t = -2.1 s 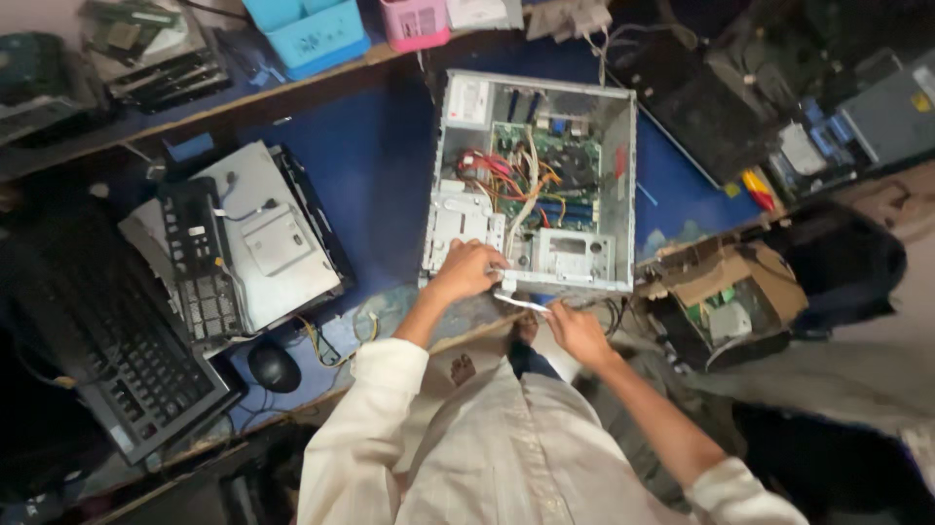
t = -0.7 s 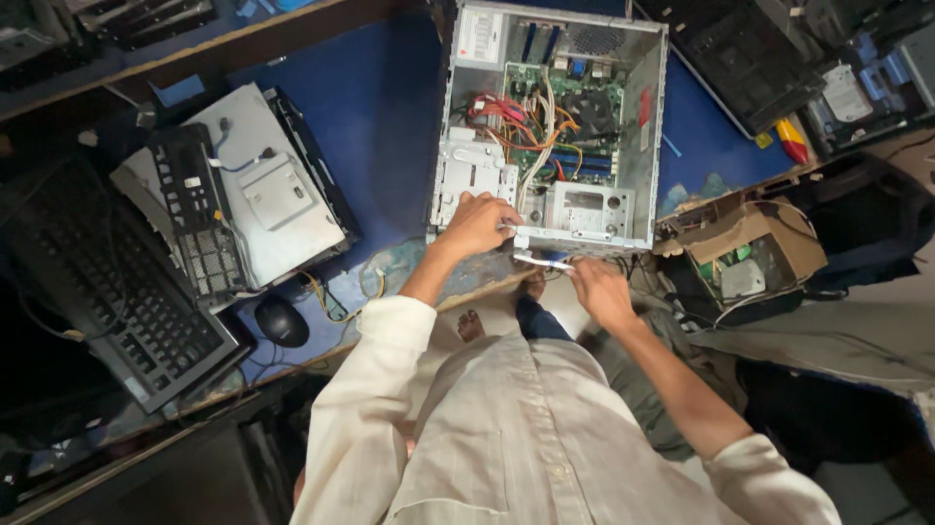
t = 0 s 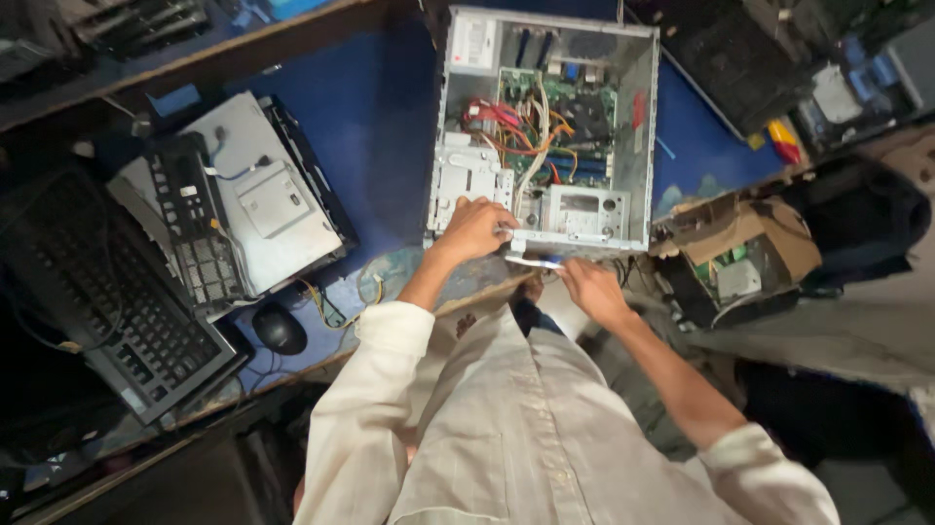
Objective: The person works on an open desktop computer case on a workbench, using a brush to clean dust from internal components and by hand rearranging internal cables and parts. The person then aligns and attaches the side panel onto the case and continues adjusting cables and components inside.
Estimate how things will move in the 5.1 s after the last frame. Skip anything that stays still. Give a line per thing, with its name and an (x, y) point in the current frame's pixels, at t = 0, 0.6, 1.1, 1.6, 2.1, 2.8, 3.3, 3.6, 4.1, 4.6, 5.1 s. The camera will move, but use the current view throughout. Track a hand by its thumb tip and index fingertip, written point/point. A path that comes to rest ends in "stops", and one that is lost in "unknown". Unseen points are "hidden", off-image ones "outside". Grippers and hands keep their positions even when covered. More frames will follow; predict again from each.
right hand: (555, 269)/(566, 267) (550, 271)/(560, 264) (546, 269)/(557, 267) (550, 271)/(547, 257) (553, 274)/(549, 263) (563, 280)/(557, 263) (571, 278)/(566, 261) (574, 279)/(567, 261) (568, 276)/(561, 262) (565, 274)/(561, 262) (556, 274)/(552, 260)

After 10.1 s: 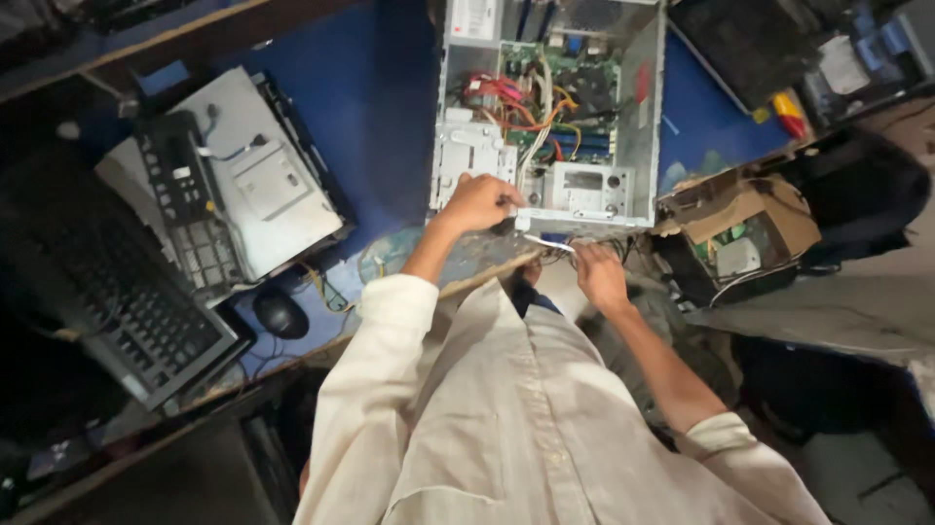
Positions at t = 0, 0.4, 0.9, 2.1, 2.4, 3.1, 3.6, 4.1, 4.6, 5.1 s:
white toothbrush: (558, 245) (586, 239) (562, 238) (591, 247) (571, 244) (585, 241) (590, 246) (630, 262) (502, 259) (524, 242)
left hand: (509, 209)/(520, 207) (510, 209)/(521, 206) (508, 210)/(520, 208) (491, 212)/(505, 208) (489, 210)/(502, 208) (482, 211)/(498, 207) (485, 211)/(498, 207) (488, 221)/(502, 203) (513, 271)/(510, 259) (513, 232)/(518, 228)
right hand: (573, 252)/(569, 234) (602, 246)/(600, 232) (576, 246)/(574, 231) (595, 248)/(599, 250) (567, 235)/(568, 238) (573, 222)/(554, 240) (581, 229)/(574, 239) (621, 251)/(605, 265) (521, 277)/(517, 264) (554, 273)/(566, 243)

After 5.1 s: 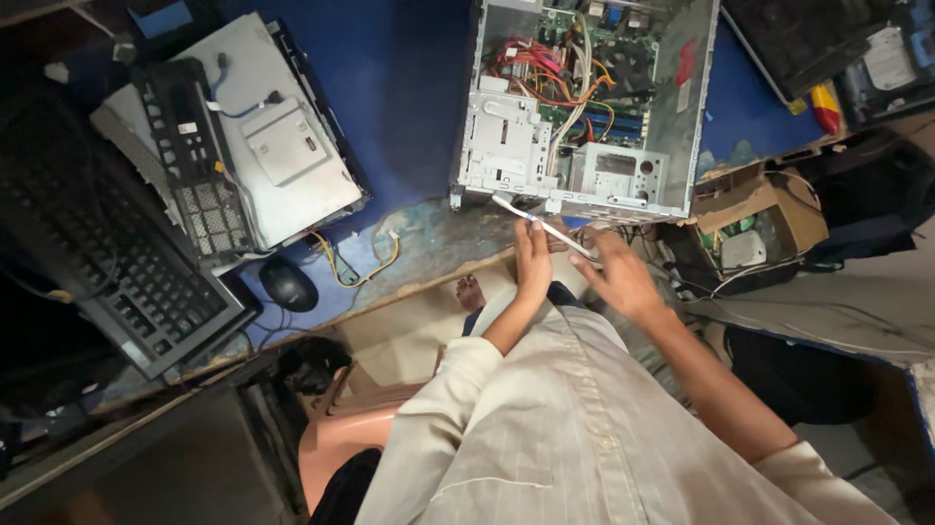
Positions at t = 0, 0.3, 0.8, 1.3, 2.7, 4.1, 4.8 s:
white toothbrush: (544, 226) (550, 223) (527, 228) (514, 234) (526, 216) (481, 191) (502, 213)
left hand: (533, 215)/(538, 211) (541, 216)/(540, 206) (519, 216)/(524, 214) (502, 222)/(513, 225) (529, 227)/(526, 224) (488, 192)/(492, 188) (489, 207)/(504, 203)
right hand: (575, 260)/(589, 230) (629, 225)/(646, 194) (629, 207)/(639, 183) (619, 212)/(630, 198) (630, 200)/(641, 191) stops

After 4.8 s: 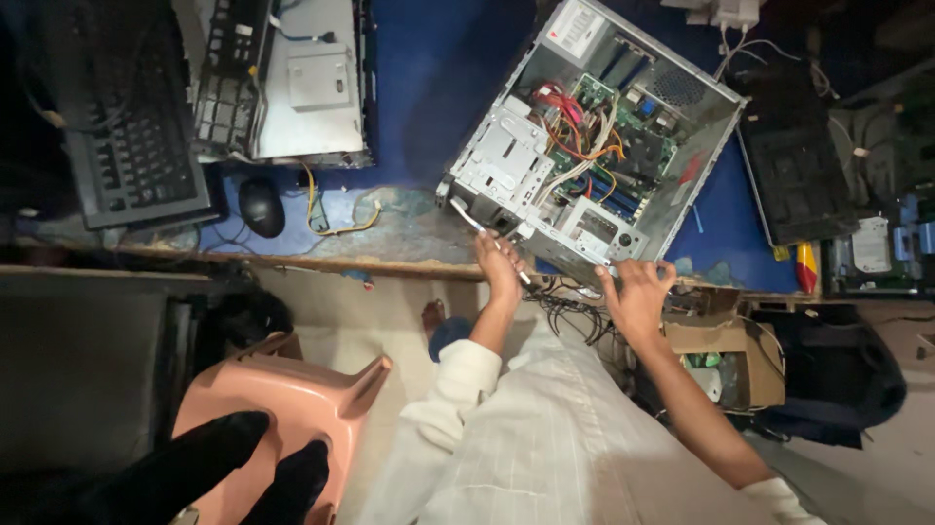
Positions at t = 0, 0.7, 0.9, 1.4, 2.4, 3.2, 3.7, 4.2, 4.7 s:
white toothbrush: (486, 236) (489, 244) (490, 250) (496, 265) (455, 220) (407, 189) (392, 200) (412, 120) (460, 74)
open desktop computer case: (596, 144) (597, 152) (594, 147) (596, 149) (592, 144) (543, 153) (531, 164) (545, 176) (576, 136)
left hand: (477, 226)/(492, 229) (488, 222)/(487, 231) (486, 232)/(491, 240) (500, 248)/(506, 255) (491, 225)/(454, 210) (452, 208)/(395, 175) (437, 204)/(392, 192) (443, 150)/(413, 127) (470, 92)/(465, 106)
right hand: (599, 270)/(614, 264) (598, 272)/(611, 268) (598, 273)/(613, 270) (599, 271)/(614, 271) (584, 275)/(614, 285) (525, 271)/(537, 258) (629, 114)/(637, 118) (656, 187)/(661, 194) (642, 213)/(647, 198)

